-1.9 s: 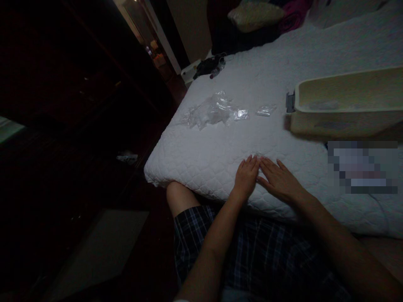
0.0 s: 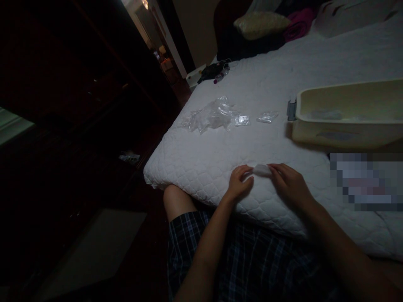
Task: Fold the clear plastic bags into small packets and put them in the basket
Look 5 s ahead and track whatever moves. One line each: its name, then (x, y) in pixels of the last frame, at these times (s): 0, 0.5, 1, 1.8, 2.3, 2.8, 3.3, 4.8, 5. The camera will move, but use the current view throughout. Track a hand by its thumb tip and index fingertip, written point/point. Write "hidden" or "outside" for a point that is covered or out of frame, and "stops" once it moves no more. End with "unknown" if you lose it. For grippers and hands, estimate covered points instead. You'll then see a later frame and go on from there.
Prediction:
small folded clear plastic bag: (261, 170) (262, 174) (257, 172) (280, 170) (336, 157) outside (378, 117) (386, 115) (386, 112)
left hand: (251, 177)/(253, 169) (254, 177)/(253, 177) (251, 174)/(250, 175) (263, 174)/(265, 172) (291, 165)/(292, 153) (288, 166)/(291, 156) stops
right hand: (270, 170)/(264, 167) (269, 171)/(262, 170) (259, 171)/(260, 169) (282, 165)/(283, 169) (339, 156)/(344, 157) (400, 94)/outside (379, 112)/(384, 104) (388, 107)/(379, 109) (391, 111)/(378, 106)

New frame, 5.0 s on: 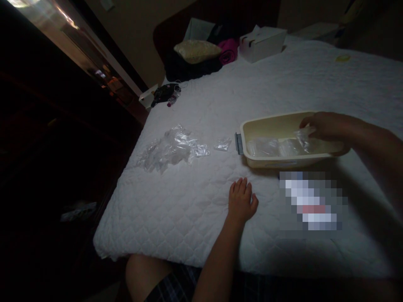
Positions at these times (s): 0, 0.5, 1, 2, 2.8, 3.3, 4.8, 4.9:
small folded clear plastic bag: (305, 138) (305, 142) (301, 145) hidden (291, 153) stops
large crumpled clear plastic bag: (173, 148) (173, 148) (173, 148) (173, 148) (173, 148) (173, 148) (206, 208) (208, 210)
left hand: (253, 195)/(252, 184) (253, 195)/(252, 184) (253, 195)/(252, 184) (255, 194)/(251, 183) (211, 215)/(209, 209) (193, 178)/(193, 171) (206, 226)/(209, 224) (208, 228)/(211, 226)
right hand: (308, 134)/(298, 129) (306, 138)/(299, 132) (299, 142)/(292, 135) (287, 145)/(293, 143) (223, 202)/(221, 192) (225, 199)/(224, 192) (226, 218)/(225, 200) (226, 218)/(226, 200)

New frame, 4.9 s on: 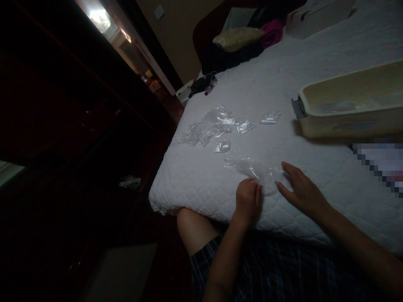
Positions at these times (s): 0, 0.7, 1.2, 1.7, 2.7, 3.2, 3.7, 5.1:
large crumpled clear plastic bag: (257, 173) (282, 194) (291, 196) (278, 192) (274, 186) (280, 176) (282, 177) (282, 171)
left hand: (258, 186)/(260, 188) (246, 183)/(264, 185) (279, 189)/(276, 196) (256, 176)/(254, 184) (246, 176)/(243, 177) (244, 178)/(239, 169) (249, 182)/(248, 176) (271, 197)/(272, 194)
right hand: (277, 182)/(279, 164) (299, 180)/(298, 180) (302, 172)/(303, 173) (295, 179)/(293, 176) (296, 181)/(294, 176) (310, 168)/(308, 165) (308, 175)/(303, 166) (296, 185)/(288, 183)

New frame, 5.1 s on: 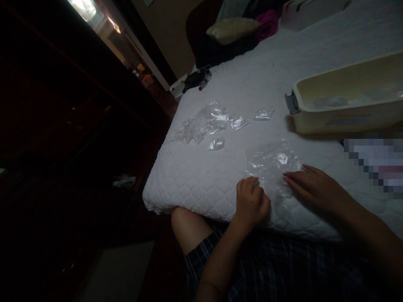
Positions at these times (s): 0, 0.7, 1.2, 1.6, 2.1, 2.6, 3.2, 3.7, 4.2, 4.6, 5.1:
large crumpled clear plastic bag: (275, 169) (278, 166) (277, 167) (276, 168) (273, 167) (271, 167) (270, 167) (270, 169) (270, 173) (265, 169) (266, 168)
left hand: (264, 194)/(265, 191) (263, 194)/(263, 191) (267, 203)/(268, 198) (267, 198)/(269, 187) (267, 196)/(265, 182) (264, 193)/(263, 181) (247, 187)/(249, 178) (233, 183)/(242, 176) (231, 186)/(239, 179) (231, 185)/(238, 178) (232, 182)/(237, 178)
right hand: (288, 182)/(281, 180) (284, 187)/(282, 184) (282, 197)/(284, 199) (289, 187)/(280, 186) (283, 191)/(273, 183) (288, 185)/(282, 176) (296, 174)/(289, 170) (297, 174)/(292, 168) (307, 172)/(308, 167) (256, 186)/(251, 183) (248, 187)/(246, 183)

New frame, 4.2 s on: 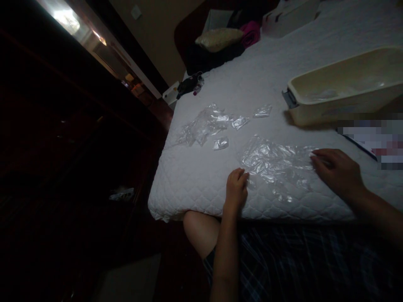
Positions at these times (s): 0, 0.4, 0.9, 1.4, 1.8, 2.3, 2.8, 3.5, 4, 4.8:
large crumpled clear plastic bag: (278, 165) (274, 161) (274, 160) (275, 160) (274, 160) (274, 160) (273, 160) (273, 159) (273, 158) (271, 163)
left hand: (241, 182)/(249, 175) (241, 181)/(248, 174) (242, 178)/(247, 173) (245, 177)/(247, 174) (245, 173)/(246, 172) (246, 171)/(246, 171) (245, 171)/(245, 171) (250, 176)/(251, 174) stops
right hand: (313, 160)/(312, 155) (268, 178)/(263, 175) (259, 180)/(256, 177) (260, 178)/(258, 178) (260, 177)/(259, 178) (263, 177)/(259, 177) (263, 182)/(253, 173) (259, 182)/(252, 171) (258, 181)/(252, 170) (283, 168)/(273, 162)

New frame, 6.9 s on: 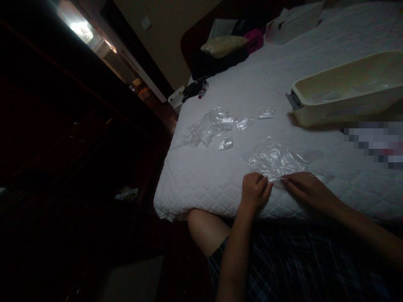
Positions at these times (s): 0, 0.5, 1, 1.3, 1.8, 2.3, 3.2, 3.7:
left hand: (273, 184)/(268, 181) (269, 183)/(268, 181) (273, 182)/(268, 182) (271, 179)/(268, 181) (271, 177)/(266, 177) (283, 186)/(279, 184) (278, 189)/(282, 183) (277, 187)/(278, 183)
right hand: (285, 183)/(281, 182) (285, 181)/(281, 180) (282, 174)/(282, 177) (282, 172)/(282, 175) (284, 168)/(282, 167) (286, 172)/(278, 171) (296, 174)/(287, 175) (292, 180)/(282, 180)

